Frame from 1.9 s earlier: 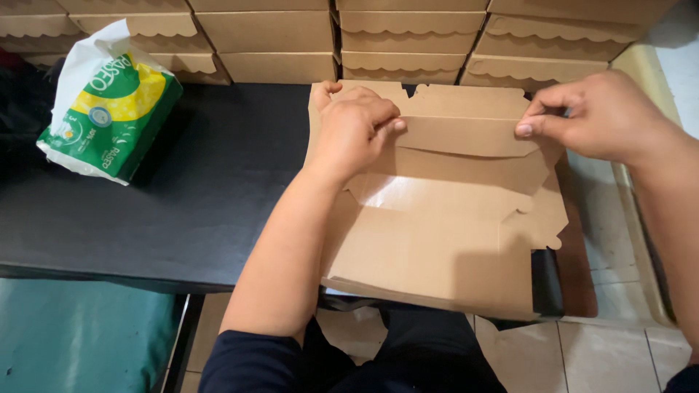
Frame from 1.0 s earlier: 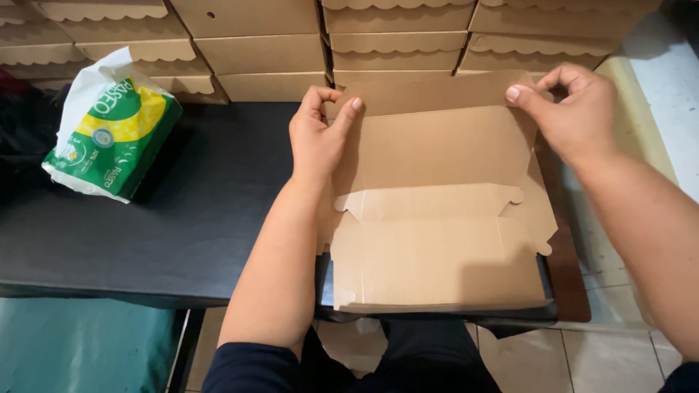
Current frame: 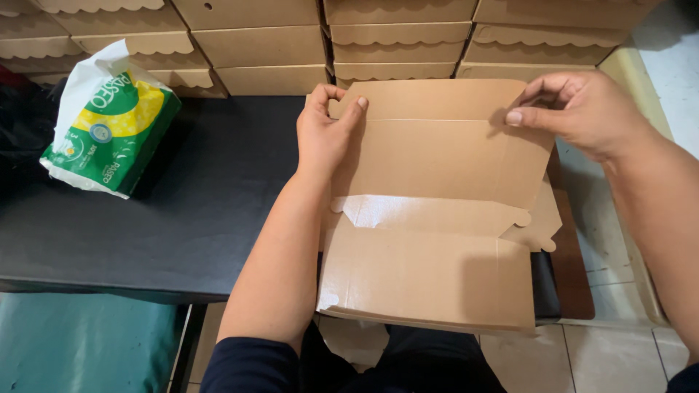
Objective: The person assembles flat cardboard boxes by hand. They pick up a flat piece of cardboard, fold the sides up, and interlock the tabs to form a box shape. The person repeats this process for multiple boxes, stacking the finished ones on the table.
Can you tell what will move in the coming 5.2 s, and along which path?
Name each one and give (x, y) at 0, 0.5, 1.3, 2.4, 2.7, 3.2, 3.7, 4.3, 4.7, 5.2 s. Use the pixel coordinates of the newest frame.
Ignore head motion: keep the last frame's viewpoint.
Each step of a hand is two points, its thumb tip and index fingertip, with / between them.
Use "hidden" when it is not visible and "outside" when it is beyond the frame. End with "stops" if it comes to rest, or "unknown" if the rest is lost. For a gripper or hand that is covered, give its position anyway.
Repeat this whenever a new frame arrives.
brown cardboard box blank: (433, 210) (435, 211) (442, 202) (443, 211) (442, 214) (441, 216) (435, 169) (438, 165) (436, 183) (435, 191)
left hand: (363, 100)/(345, 101) (364, 97)/(352, 97) (348, 113)/(353, 97) (376, 124)/(370, 92) (376, 112)/(372, 92) (367, 103)/(363, 103) (353, 101)/(354, 85) (356, 101)/(375, 70) (383, 104)/(391, 93) (389, 101)/(387, 93)
right hand: (515, 117)/(512, 108) (521, 102)/(524, 106) (534, 83)/(535, 95) (526, 97)/(517, 94) (524, 101)/(518, 93) (516, 99)/(522, 103) (550, 86)/(541, 70) (528, 85)/(486, 83) (493, 116)/(490, 97) (508, 98)/(498, 102)

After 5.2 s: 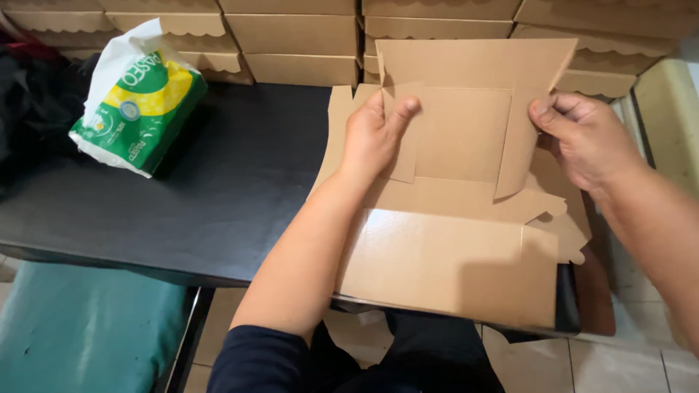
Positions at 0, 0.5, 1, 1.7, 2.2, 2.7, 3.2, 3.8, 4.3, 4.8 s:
brown cardboard box blank: (453, 196) (474, 204) (481, 169) (486, 143) (493, 139) (470, 120) (466, 133) (482, 112) (483, 69) (474, 64)
left hand: (414, 102)/(413, 94) (415, 112)/(414, 119) (414, 122)/(419, 123) (415, 135)/(429, 103) (411, 142)/(441, 117) (396, 127)/(403, 125) (400, 134)/(402, 139) (382, 111)/(410, 122) (380, 118)/(390, 83) (378, 115)/(379, 81)
right hand: (537, 106)/(526, 110) (557, 90)/(549, 79) (561, 98)/(560, 101) (569, 98)/(561, 92) (578, 95)/(571, 91) (628, 85)/(598, 93) (565, 147)/(538, 127) (562, 104)/(564, 102) (652, 73)/(605, 89) (617, 139)/(558, 113)

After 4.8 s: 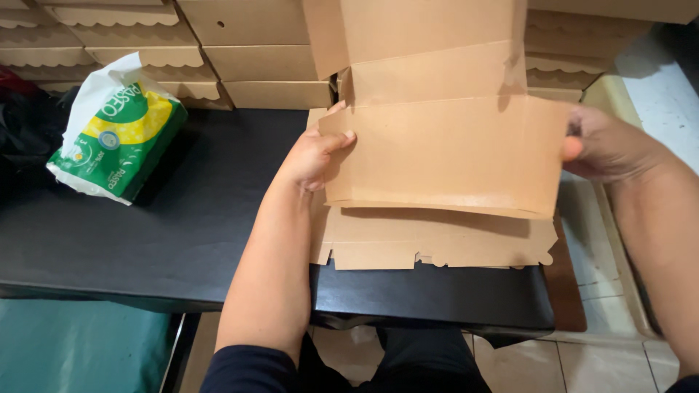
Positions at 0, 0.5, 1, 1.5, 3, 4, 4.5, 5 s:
brown cardboard box blank: (437, 83) (444, 84) (458, 88) (453, 83) (426, 74) (402, 145) (403, 159) (403, 161)
left hand: (352, 134)/(352, 101) (353, 126)/(375, 102) (374, 127)/(397, 125) (372, 112)/(391, 116) (363, 182)/(363, 161) (451, 226)/(458, 221) (436, 220)/(433, 220) (450, 208)/(446, 207)
right hand: (568, 146)/(518, 124) (482, 133)/(481, 122) (489, 137)/(486, 124) (532, 114)/(512, 123) (491, 164)/(485, 150) (510, 202)/(482, 201) (482, 241)/(488, 225) (475, 207)/(474, 199)

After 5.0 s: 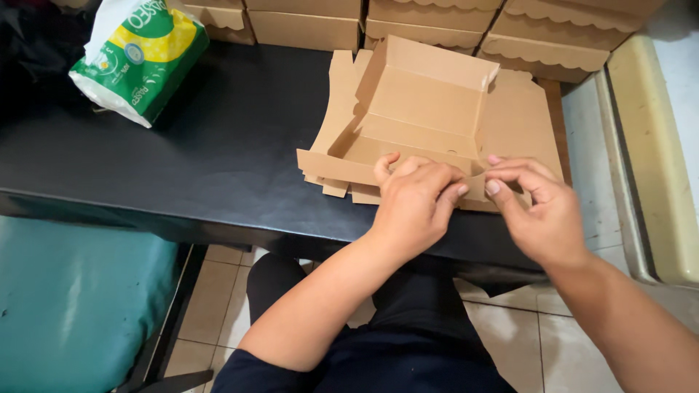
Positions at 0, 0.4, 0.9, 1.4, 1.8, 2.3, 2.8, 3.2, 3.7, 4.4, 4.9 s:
brown cardboard box blank: (417, 133) (427, 133) (434, 136) (461, 143) (459, 142) (462, 139) (459, 142) (454, 145) (456, 146) stops
left hand: (463, 186)/(459, 185) (435, 187)/(426, 165) (389, 180)/(361, 156) (441, 220)/(430, 177) (478, 221)/(453, 205) (463, 210)/(466, 205) (456, 184)/(452, 171) (447, 197)/(457, 170) (448, 214)/(446, 207) (444, 217)/(446, 214) (451, 222)/(450, 223)
right hand: (488, 188)/(487, 180) (510, 182)/(515, 181) (536, 185)/(543, 159) (469, 204)/(472, 200) (495, 195)/(508, 201) (497, 208)/(478, 194) (497, 214)/(488, 202) (493, 209)/(495, 208) (482, 216)/(495, 207) (499, 211)/(495, 211) (488, 223)/(488, 211)

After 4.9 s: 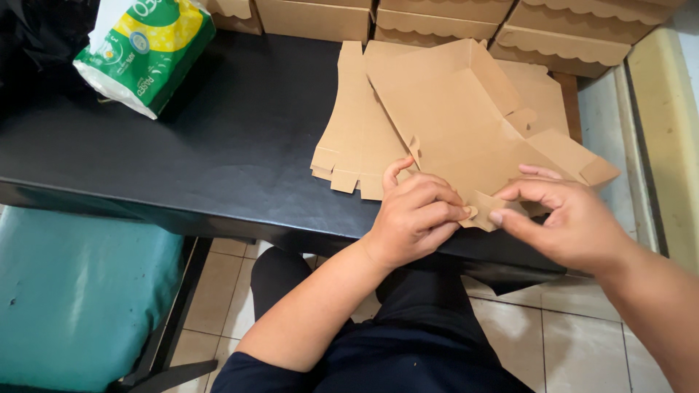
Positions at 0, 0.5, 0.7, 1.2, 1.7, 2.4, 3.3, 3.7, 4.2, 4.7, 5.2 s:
brown cardboard box blank: (472, 138) (470, 139) (470, 140) (485, 118) (448, 116) (422, 133) (421, 136) (414, 144) (417, 138) (410, 142) (416, 138)
left hand: (461, 217)/(461, 218) (462, 225)/(462, 224) (459, 222)/(457, 215) (466, 185)/(456, 181) (502, 196)/(492, 168) (494, 183)/(486, 174) (485, 183)/(474, 182) (486, 190)/(477, 188) (480, 182)/(479, 176) (483, 190)/(475, 187) (485, 192)/(476, 191)
right hand: (498, 220)/(498, 208) (476, 235)/(477, 217) (483, 233)/(479, 207) (498, 227)/(509, 193) (525, 189)/(537, 165) (506, 183)/(515, 179) (500, 188)/(502, 182) (501, 187)/(505, 182) (496, 187)/(501, 178) (497, 187)/(506, 184) (498, 190)/(506, 189)

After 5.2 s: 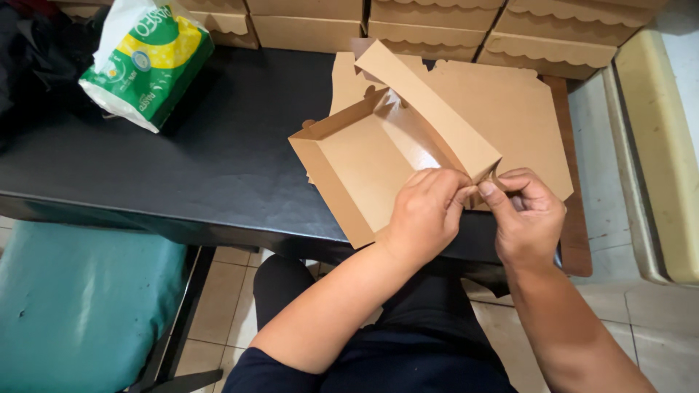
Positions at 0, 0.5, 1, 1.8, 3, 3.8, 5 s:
brown cardboard box blank: (404, 140) (402, 143) (392, 146) (388, 144) (380, 154) (410, 155) (483, 181)
left hand: (471, 190)/(463, 189) (469, 188)/(458, 188) (465, 186)/(456, 185) (460, 181)/(451, 179) (461, 179)/(472, 163) (476, 178)/(478, 163) (436, 155)/(419, 126)
right hand: (487, 188)/(494, 187) (485, 186)/(494, 185) (483, 186)/(490, 180) (477, 189)/(484, 177) (470, 190)/(479, 178) (522, 148)/(540, 138) (463, 137)/(462, 128)

